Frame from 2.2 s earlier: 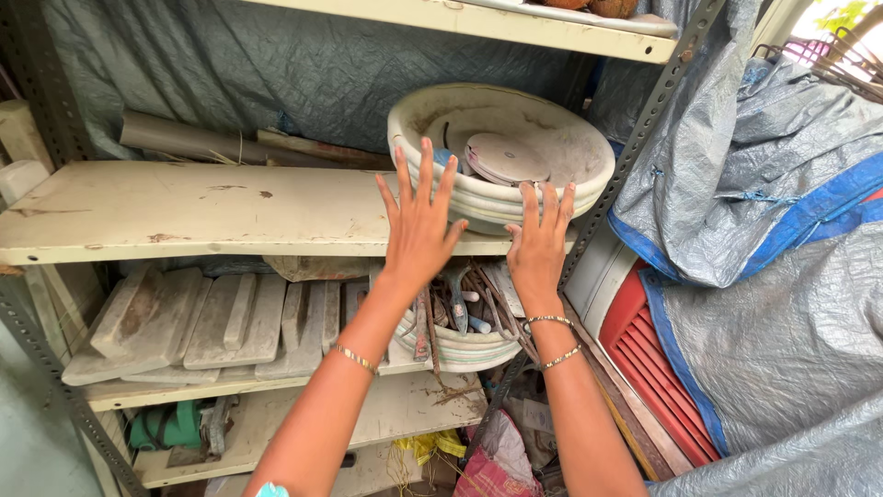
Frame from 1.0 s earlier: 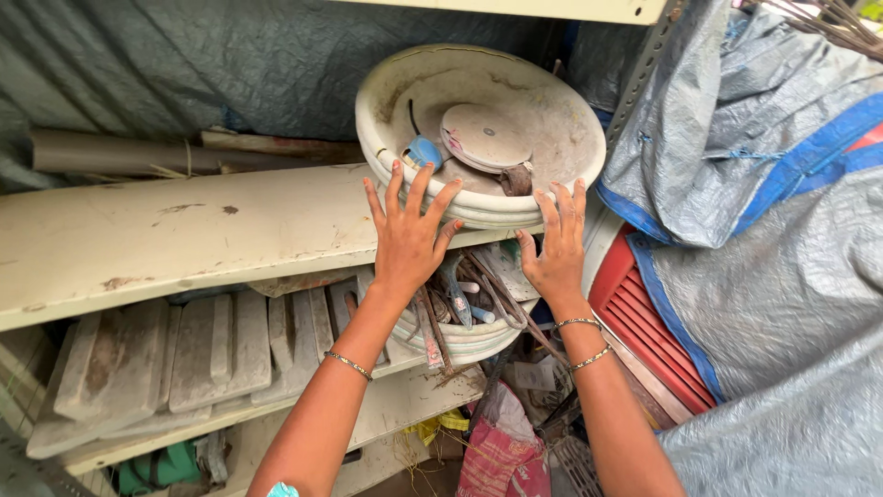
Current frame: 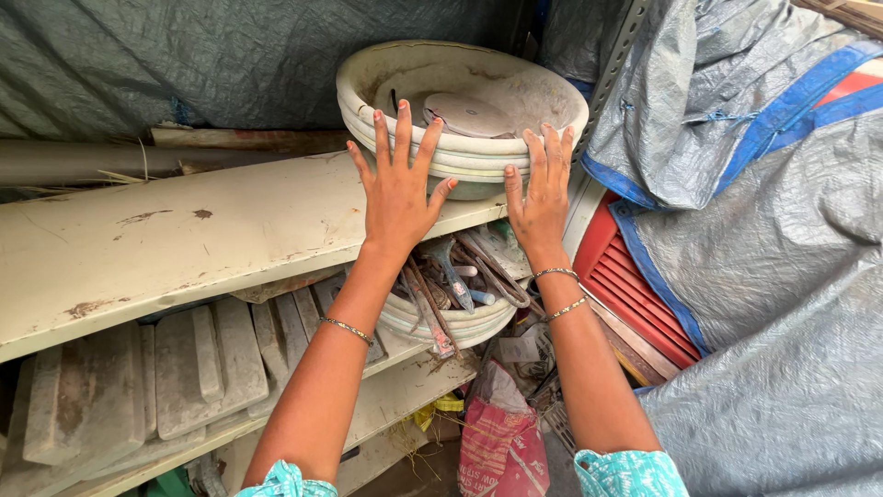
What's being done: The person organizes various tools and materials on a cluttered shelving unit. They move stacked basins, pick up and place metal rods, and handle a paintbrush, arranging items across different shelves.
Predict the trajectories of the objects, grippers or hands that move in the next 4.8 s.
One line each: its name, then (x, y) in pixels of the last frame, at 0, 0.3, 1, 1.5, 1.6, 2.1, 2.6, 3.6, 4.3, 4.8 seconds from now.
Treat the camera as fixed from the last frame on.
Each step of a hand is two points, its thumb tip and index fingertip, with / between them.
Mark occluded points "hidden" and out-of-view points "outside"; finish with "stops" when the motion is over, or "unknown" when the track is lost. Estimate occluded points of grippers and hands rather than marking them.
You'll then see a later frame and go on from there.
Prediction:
stack of white plastic basins: (462, 117) (462, 122) (486, 113) stops
left hand: (457, 180)/(438, 120) (463, 182)/(440, 120) (471, 170)/(436, 125) (668, 169)/(683, 103) (712, 174)/(745, 109) outside outside outside outside outside
right hand: (509, 166)/(526, 132) (511, 173)/(531, 134) (558, 209)/(563, 149) (772, 172)/(815, 128) (838, 159)/outside outside outside outside outside outside

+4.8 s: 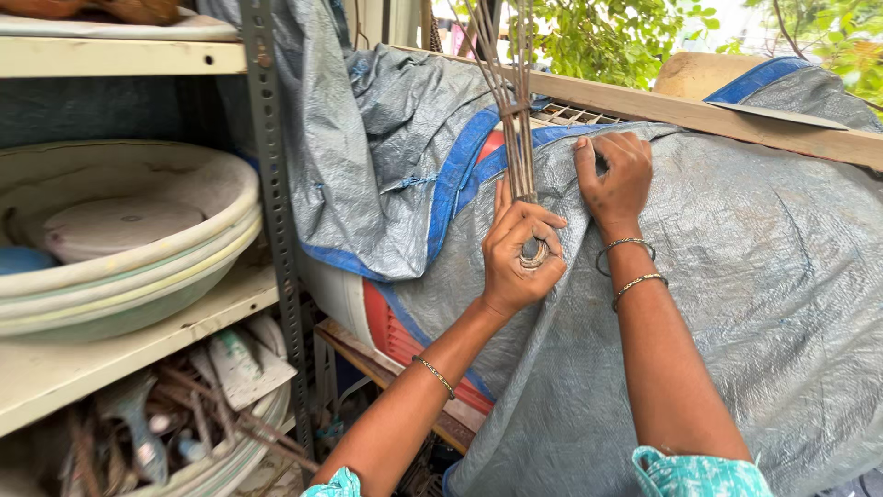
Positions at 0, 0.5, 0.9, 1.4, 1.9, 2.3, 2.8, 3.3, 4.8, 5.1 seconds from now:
metal wire rake head: (515, 117) (554, 190) (524, 241) (354, 305) (130, 437) outside outside outside outside outside
left hand: (556, 249)/(547, 250) (542, 372)/(537, 357) (503, 423)/(520, 385) (315, 368)/(349, 355) (44, 447)/(132, 403) outside outside outside outside outside
right hand: (580, 141)/(586, 150) (536, 194)/(524, 198) (481, 258)/(497, 242) (366, 332)/(370, 307) (254, 433)/(235, 381) outside/(82, 454) outside outside outside outside

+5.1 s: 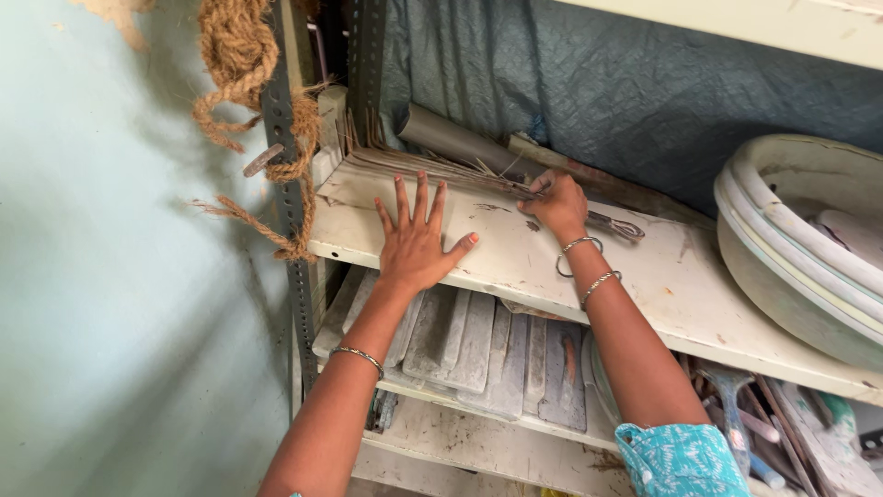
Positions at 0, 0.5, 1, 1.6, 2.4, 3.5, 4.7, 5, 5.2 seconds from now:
left hand: (477, 239)/(441, 180) (476, 237)/(442, 182) (476, 235)/(444, 184) (465, 224)/(435, 178) (450, 242)/(422, 204) (343, 316)/(354, 263) (512, 418)/(547, 375) (566, 460)/(609, 418) (617, 480)/(647, 421)
right hand: (519, 209)/(535, 195) (521, 215)/(523, 197) (515, 211)/(521, 198) (579, 244)/(605, 221) (574, 273)/(594, 241) (405, 307)/(424, 261) (616, 434)/(669, 424) (699, 488)/(727, 478) outside

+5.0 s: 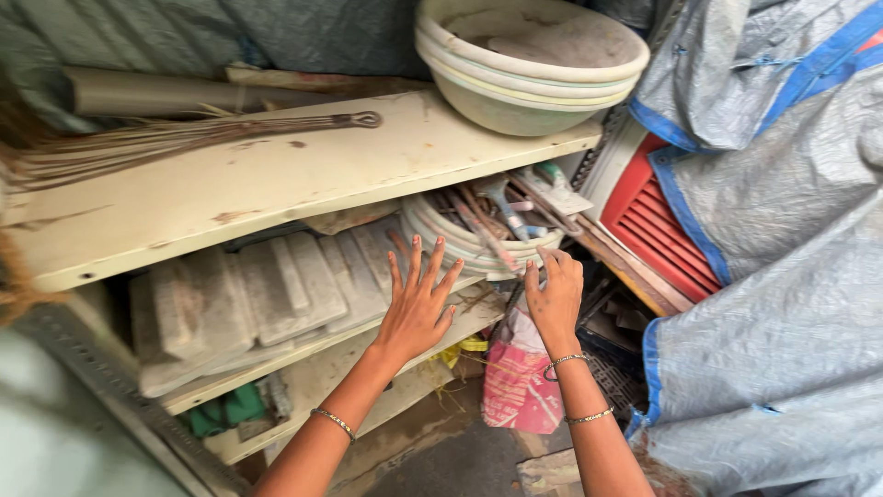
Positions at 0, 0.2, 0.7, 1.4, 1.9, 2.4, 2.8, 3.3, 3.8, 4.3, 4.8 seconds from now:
straight rusty rebar rod: (480, 221) (480, 221) (478, 215) (515, 212) (503, 242) (453, 260) (428, 250) (390, 230) (332, 194) (281, 169) (265, 169)
left hand: (452, 310)/(461, 260) (487, 298)/(484, 246) (520, 275)/(504, 249) (519, 278)/(490, 239) (475, 247)/(473, 211) (438, 264)/(453, 253) (439, 255)/(448, 242) (406, 244)/(427, 224) (337, 204)/(363, 189) (280, 175)/(275, 158) (243, 175)/(209, 150)
right hand: (529, 266)/(539, 249) (546, 265)/(551, 264) (507, 256)/(495, 267) (544, 239)/(544, 260) (590, 263)/(594, 284) (584, 273)/(573, 275) (538, 246)/(537, 225) (511, 237)/(511, 218) (438, 203)/(435, 174) (342, 160)/(339, 151) (317, 151)/(312, 138)

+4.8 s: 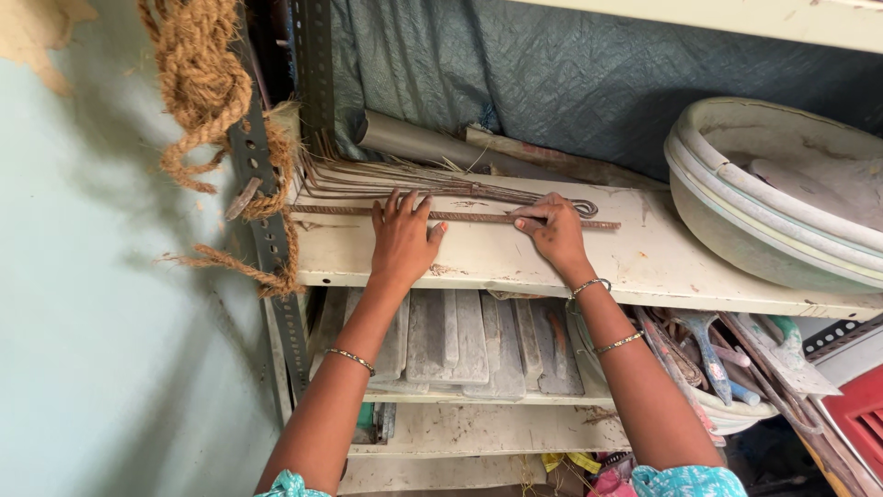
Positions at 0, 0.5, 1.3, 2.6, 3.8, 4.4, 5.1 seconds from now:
hooked gray metal rod: hidden hidden hidden hidden (639, 338) (618, 311) (483, 305)
left hand: (444, 226)/(426, 196) (451, 218)/(427, 195) (448, 207)/(439, 181) (712, 445)/(692, 367) (644, 363)/(622, 363) (553, 305)/(563, 318) (391, 283)/(414, 289)
right hand: (514, 223)/(514, 210) (529, 199)/(525, 192) (617, 302)/(626, 278) (717, 431)/(712, 398) (666, 392)/(669, 381) (659, 369)/(677, 348) (538, 331)/(543, 301)

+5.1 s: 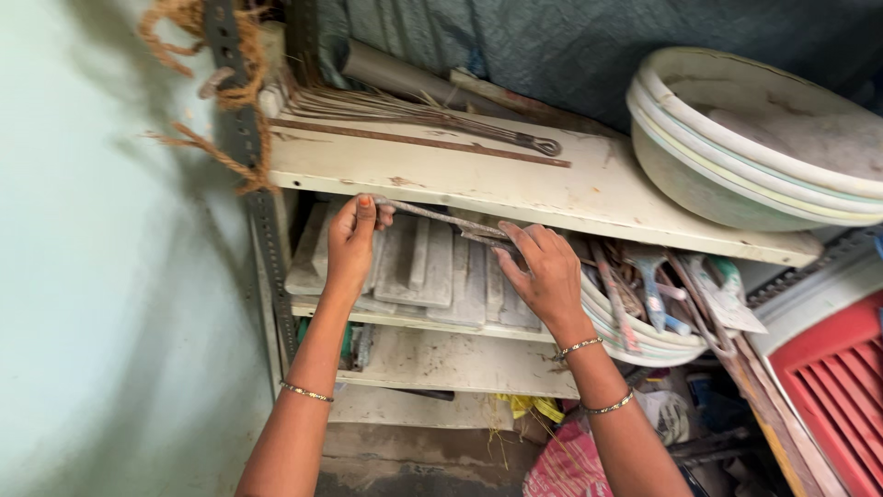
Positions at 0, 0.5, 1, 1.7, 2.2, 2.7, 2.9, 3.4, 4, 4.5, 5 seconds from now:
hooked gray metal rod: (448, 221) (420, 161) (424, 123) (388, 133) (384, 141) (395, 136) stops
left hand: (367, 198)/(390, 210) (339, 150)/(333, 125) (381, 149)/(339, 106) (380, 157)/(343, 119) (379, 157)/(345, 120) (375, 150)/(341, 116) (372, 147)/(340, 115) (490, 213)/(473, 165) (624, 328)/(632, 293) (658, 362)/(676, 305) (651, 372)/(680, 307)
right hand: (498, 252)/(504, 224) (465, 182)/(462, 165) (447, 142)/(454, 129) (411, 147)/(413, 116) (420, 143)/(423, 127) (449, 169)/(450, 146) (481, 193)/(483, 166) (551, 262)/(558, 233) (673, 344)/(700, 325) (684, 350)/(715, 343) (675, 341)/(695, 334)

